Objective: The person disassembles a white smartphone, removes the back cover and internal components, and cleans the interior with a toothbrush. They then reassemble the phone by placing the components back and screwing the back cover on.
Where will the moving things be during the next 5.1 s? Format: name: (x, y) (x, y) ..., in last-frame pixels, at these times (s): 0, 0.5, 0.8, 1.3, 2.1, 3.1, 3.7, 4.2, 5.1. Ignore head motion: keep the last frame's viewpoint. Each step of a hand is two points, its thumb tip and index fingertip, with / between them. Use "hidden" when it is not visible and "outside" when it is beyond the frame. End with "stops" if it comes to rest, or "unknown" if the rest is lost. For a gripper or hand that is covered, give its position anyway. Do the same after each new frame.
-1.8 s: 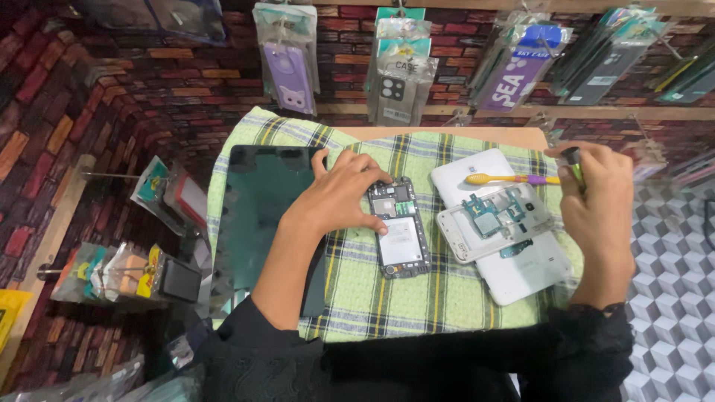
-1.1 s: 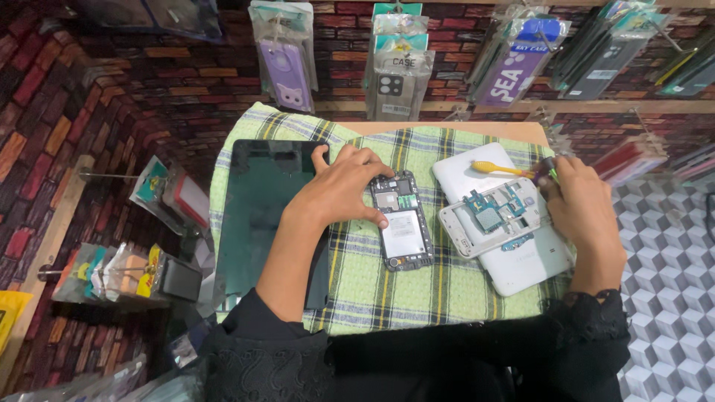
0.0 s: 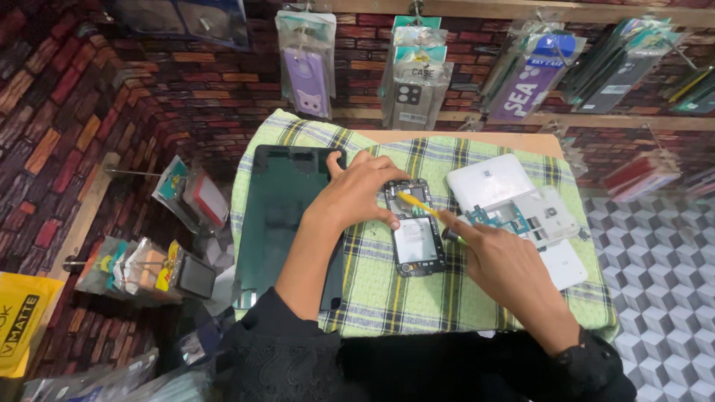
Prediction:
yellow and purple toothbrush: (445, 219) (446, 206) (452, 215) (436, 233) (424, 228) (455, 217) (466, 233) (463, 258) (457, 312)
black and green screwdriver: (456, 238) (462, 235) (472, 244) (449, 266) (434, 262) (451, 241) (461, 262) (458, 288) (457, 353)
right hand: (471, 249)/(441, 206) (485, 242)/(447, 198) (489, 245)/(452, 209) (474, 269)/(437, 222) (459, 264)/(431, 217) (470, 256)/(451, 205) (485, 275)/(461, 219) (480, 291)/(462, 241) (480, 352)/(450, 298)

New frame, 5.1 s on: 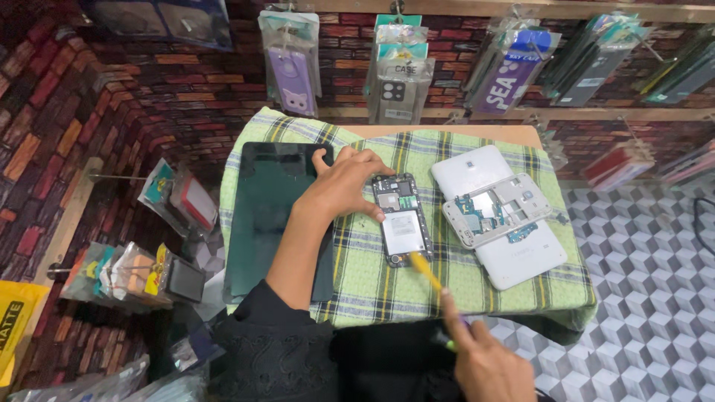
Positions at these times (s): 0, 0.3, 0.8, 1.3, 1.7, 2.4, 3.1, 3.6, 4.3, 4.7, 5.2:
yellow and purple toothbrush: (449, 304) (446, 296) (440, 296) (448, 291) (429, 308) (447, 250) (454, 242) (456, 247) (475, 268) stops
black and green screwdriver: (451, 345) (454, 337) (450, 336) (456, 330) (438, 354) (449, 285) (457, 271) (458, 278) (511, 263) (491, 247) (505, 241)
white phone back frame: (497, 210) (497, 210) (497, 210) (497, 210) (497, 210) (497, 210) (497, 210) (497, 210) (497, 210) (497, 210) (489, 186)
right hand: (474, 343)/(442, 290) (475, 334)/(443, 284) (469, 331)/(438, 284) (474, 330)/(449, 282) (463, 341)/(434, 290) (463, 303)/(446, 248) (473, 282)/(458, 230) (474, 288)/(463, 245) (484, 257)/(493, 237) (462, 250)/(477, 233) (483, 246)/(491, 215)

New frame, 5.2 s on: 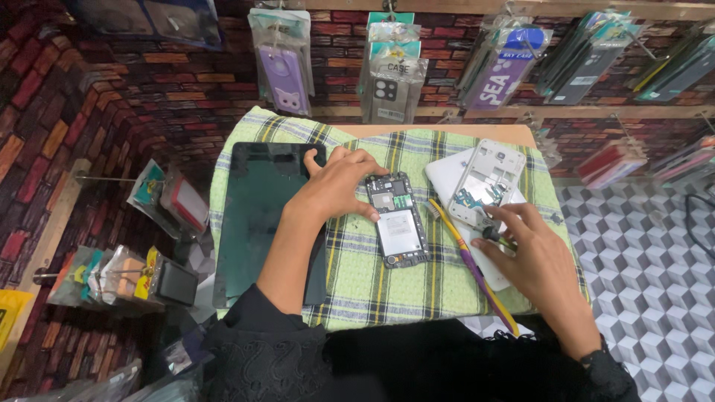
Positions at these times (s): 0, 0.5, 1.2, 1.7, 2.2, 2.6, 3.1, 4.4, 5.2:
black and green screwdriver: (503, 240) (493, 194) (509, 181) (462, 198) (437, 230) (438, 212) (434, 193) (422, 203) (465, 178)
white phone back frame: (487, 183) (489, 181) (475, 200) stops
teal main circuit board: (476, 199) (468, 198) (441, 214) (421, 226) (426, 221) (420, 213) (391, 192) stops
left hand: (373, 227)/(386, 175) (372, 226)/(386, 175) (374, 226)/(387, 175) (374, 226)/(386, 175) (375, 225)/(388, 176) (377, 192)/(390, 177) (373, 170)/(384, 163) (377, 202)/(376, 178) (386, 217)/(377, 178)
right hand: (480, 246)/(489, 214) (470, 207)/(485, 197) (495, 192)/(510, 178) (432, 211)/(438, 202) (423, 250)/(443, 232) (423, 222)/(429, 210) (415, 198)/(424, 174) (410, 206)/(411, 191) (447, 175)/(443, 166)

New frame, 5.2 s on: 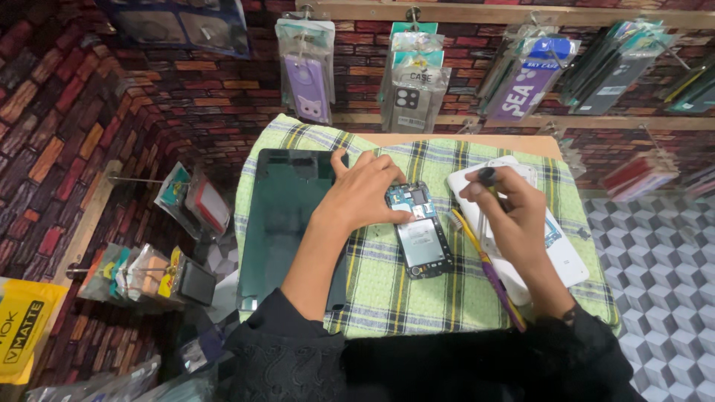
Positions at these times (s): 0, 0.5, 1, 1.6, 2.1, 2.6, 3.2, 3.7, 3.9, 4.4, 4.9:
black and green screwdriver: (492, 190) (619, 228) (587, 265) (466, 288) (456, 284) (445, 280) (517, 291) (522, 287) (454, 306) (437, 287) (439, 297)
white phone back frame: (508, 208) (508, 208) (508, 208) (508, 208) (508, 208) (508, 208) (508, 208) (497, 218) (431, 233) (414, 227) (422, 226)
narrow blue circuit board: (553, 232) (553, 232) (560, 260) (450, 286) (434, 266) (430, 268) (435, 266) (435, 266) (435, 266) hidden hidden
left hand: (407, 226)/(398, 187) (404, 231)/(398, 183) (408, 221)/(398, 186) (409, 222)/(400, 185) (411, 220)/(401, 185) (411, 220)/(401, 184) (411, 217)/(400, 186) (406, 170)/(395, 181) (393, 147)/(385, 152) (405, 165)/(391, 161) (414, 196)/(400, 185)
right hand: (473, 186)/(469, 177) (581, 225)/(582, 213) (576, 275)/(581, 254) (466, 301)/(468, 277) (455, 277)/(450, 260) (461, 285)/(443, 268) (513, 291)/(497, 250) (522, 288)/(504, 255) (468, 307)/(444, 273) (453, 290)/(423, 258) (446, 293)/(426, 261)

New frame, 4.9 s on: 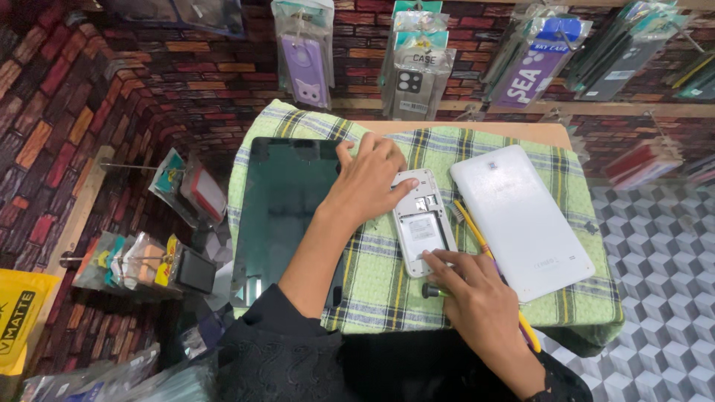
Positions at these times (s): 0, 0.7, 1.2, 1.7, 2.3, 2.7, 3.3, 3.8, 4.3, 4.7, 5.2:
opened smartphone body: (422, 226) (425, 225) (427, 223) (424, 225) (435, 216) (425, 209) (427, 176) (419, 149) (428, 159) (415, 167) (417, 196)
black and green screwdriver: (439, 291) (442, 291) (440, 295) (507, 257) (492, 207) (465, 205) (491, 206) (473, 210) (487, 212) (487, 213) (481, 215)
white phone back frame: (423, 222) (426, 220) (427, 218) (423, 217) (439, 208) (428, 198) (424, 164) (412, 134) (421, 143) (412, 153) (417, 184)
left hand: (414, 187)/(400, 176) (433, 177)/(414, 163) (424, 185)/(423, 171) (421, 186)/(420, 177) (430, 188)/(429, 176) (415, 166)/(414, 157) (409, 165)/(415, 157) (383, 134)/(394, 129) (397, 143)/(408, 133) (394, 139)/(403, 130) (412, 158)/(421, 152)
right hand: (447, 288)/(427, 255) (442, 279)/(427, 254) (442, 282)/(428, 253) (484, 225)/(488, 211) (453, 195)/(450, 190) (443, 197)/(436, 196) (457, 197)/(450, 191) (445, 199)/(439, 198) (448, 207)/(452, 191) (487, 192)/(458, 184) (450, 204)/(443, 209)

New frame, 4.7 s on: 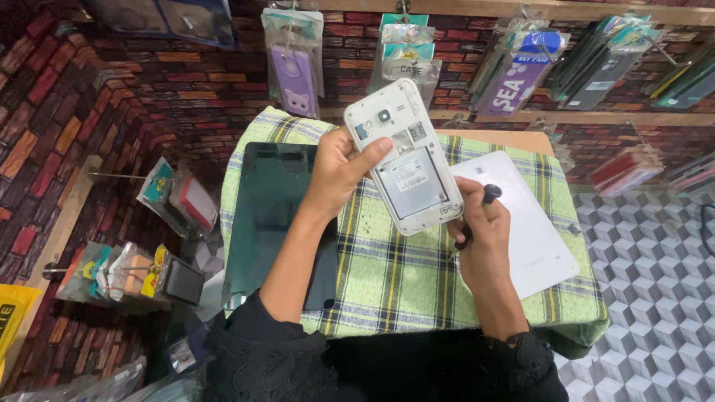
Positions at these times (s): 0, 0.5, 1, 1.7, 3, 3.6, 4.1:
opened smartphone body: (407, 170) (409, 199) (403, 211) (409, 251) stops
black and green screwdriver: (478, 216) (473, 218) (478, 210) (492, 212) (491, 209) (494, 213) (502, 221)
white phone back frame: (403, 156) (409, 187) (404, 201) (409, 246) stops
left hand: (385, 143)/(394, 134) (403, 162)/(412, 156) (385, 145)/(388, 138) (396, 189)/(392, 183) (405, 221)/(419, 212) (416, 209)/(418, 208) (423, 209)/(419, 211)
right hand: (477, 195)/(450, 188) (442, 207)/(435, 212) (460, 201)/(457, 180) (461, 224)/(522, 189) (459, 206)/(549, 202) (463, 208)/(555, 216) (469, 212)/(566, 228)

